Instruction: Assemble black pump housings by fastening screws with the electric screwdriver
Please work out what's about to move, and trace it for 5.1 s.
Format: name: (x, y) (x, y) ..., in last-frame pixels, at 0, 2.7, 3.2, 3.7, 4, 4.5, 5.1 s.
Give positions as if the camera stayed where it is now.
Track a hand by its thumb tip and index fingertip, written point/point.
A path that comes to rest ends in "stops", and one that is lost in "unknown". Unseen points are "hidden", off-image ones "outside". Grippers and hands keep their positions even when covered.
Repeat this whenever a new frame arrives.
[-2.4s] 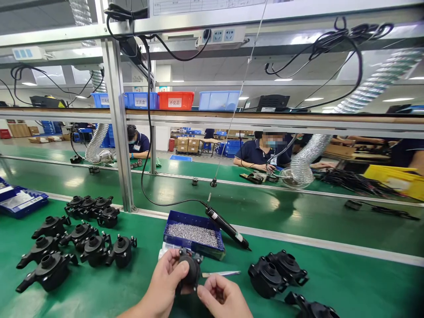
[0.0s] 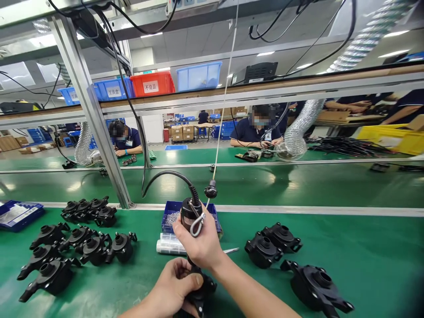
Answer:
black electric screwdriver: (193, 231) (221, 208) (225, 217) stops
black pump housing: (199, 290) (205, 297) (205, 297) (205, 297) (194, 301) (192, 297) (190, 299)
left hand: (205, 275)/(194, 272) (199, 220)/(194, 219) (192, 208)/(189, 208) (188, 246)/(178, 249) (193, 291)/(181, 295) (185, 291)/(181, 296) (188, 302)/(178, 303)
right hand: (171, 225)/(186, 222) (208, 199)/(209, 193) (197, 206)/(193, 205) (190, 225)/(188, 230) (199, 276)/(197, 285) (196, 275)/(191, 283) (193, 277)/(189, 286)

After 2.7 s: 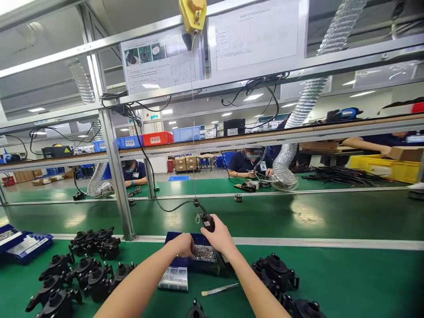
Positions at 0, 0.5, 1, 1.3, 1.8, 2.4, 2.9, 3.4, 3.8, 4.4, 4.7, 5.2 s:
black electric screwdriver: (216, 237) (220, 245) stops
black pump housing: (197, 312) (197, 312) (197, 312) outside outside (183, 317) (181, 294) (180, 277) (181, 272) (180, 268) (176, 268) (171, 274)
left hand: (199, 251)/(194, 251) (192, 238)/(190, 239) (185, 273)/(177, 279) outside outside outside (181, 286)/(181, 299) (176, 278)/(179, 284) (173, 279)/(180, 280) (170, 274)/(178, 277) (171, 279)/(170, 275) (170, 272)/(173, 271)
right hand: (204, 227)/(205, 222) (195, 235)/(191, 234) (186, 249)/(185, 255) (194, 299)/(191, 308) (191, 300)/(187, 308) (188, 303)/(184, 311) (191, 288)/(185, 290) (197, 282)/(195, 289) (192, 271)/(192, 286) (189, 280)/(184, 277) (193, 276)/(195, 297) (185, 283)/(194, 304)

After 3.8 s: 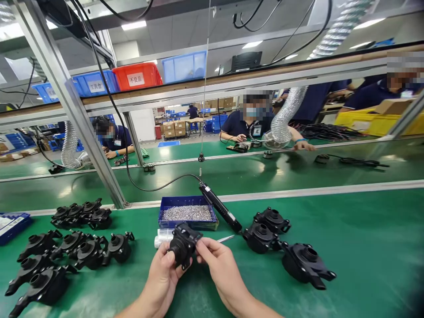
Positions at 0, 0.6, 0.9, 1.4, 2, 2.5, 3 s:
black electric screwdriver: (220, 208) (220, 208) (220, 208) (220, 208) (217, 203) (185, 227) (179, 235)
black pump housing: (184, 245) (183, 242) (178, 243) (172, 248) (186, 285) (188, 288) (188, 290)
left hand: (173, 250)/(180, 246) (170, 245)/(178, 244) (171, 253)/(169, 244) (170, 243)/(172, 238) (188, 271)/(185, 267) (191, 281)/(190, 272) (193, 281)/(194, 268)
right hand: (194, 239)/(193, 250) (192, 250)/(184, 244) (197, 245)/(197, 261) (187, 251)/(197, 266) (200, 192)/(206, 195) (163, 226)/(168, 213) (158, 240)/(166, 236)

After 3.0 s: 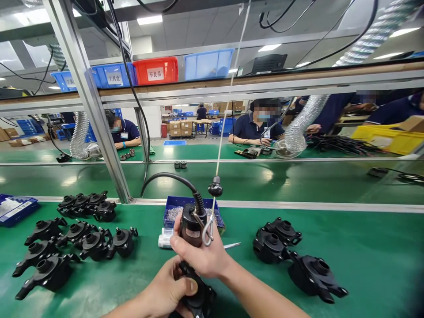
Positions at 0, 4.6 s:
black electric screwdriver: (191, 237) (223, 206)
black pump housing: (196, 294) (266, 258)
right hand: (171, 240)/(178, 236) (210, 239)/(206, 244)

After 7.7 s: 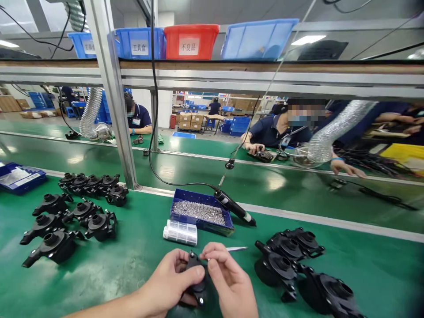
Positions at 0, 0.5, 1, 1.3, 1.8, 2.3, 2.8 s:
black electric screwdriver: (235, 208) (235, 208) (235, 208) (235, 208) (226, 227) (220, 228) (210, 233)
black pump housing: (195, 278) (189, 248) (189, 249) (195, 283) (199, 291) (200, 293) (199, 288)
left hand: (205, 266)/(194, 265) (187, 244)/(186, 235) (188, 243)/(187, 236) (208, 279)/(194, 266) (211, 282)/(194, 269) (212, 282)/(194, 271) (210, 283)/(197, 269)
right hand: (211, 259)/(207, 262) (202, 260)/(197, 271) (202, 264)/(206, 276) (223, 206)/(227, 190) (221, 204)/(228, 197) (204, 213)/(212, 204) (187, 222)/(197, 218)

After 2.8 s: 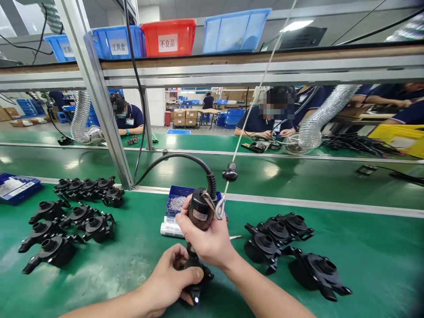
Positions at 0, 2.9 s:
black electric screwdriver: (199, 225) (242, 201)
black pump housing: (195, 278) (189, 267)
left hand: (204, 272)/(193, 261) (181, 232)/(190, 252)
right hand: (174, 217)/(185, 212) (224, 181)/(230, 178)

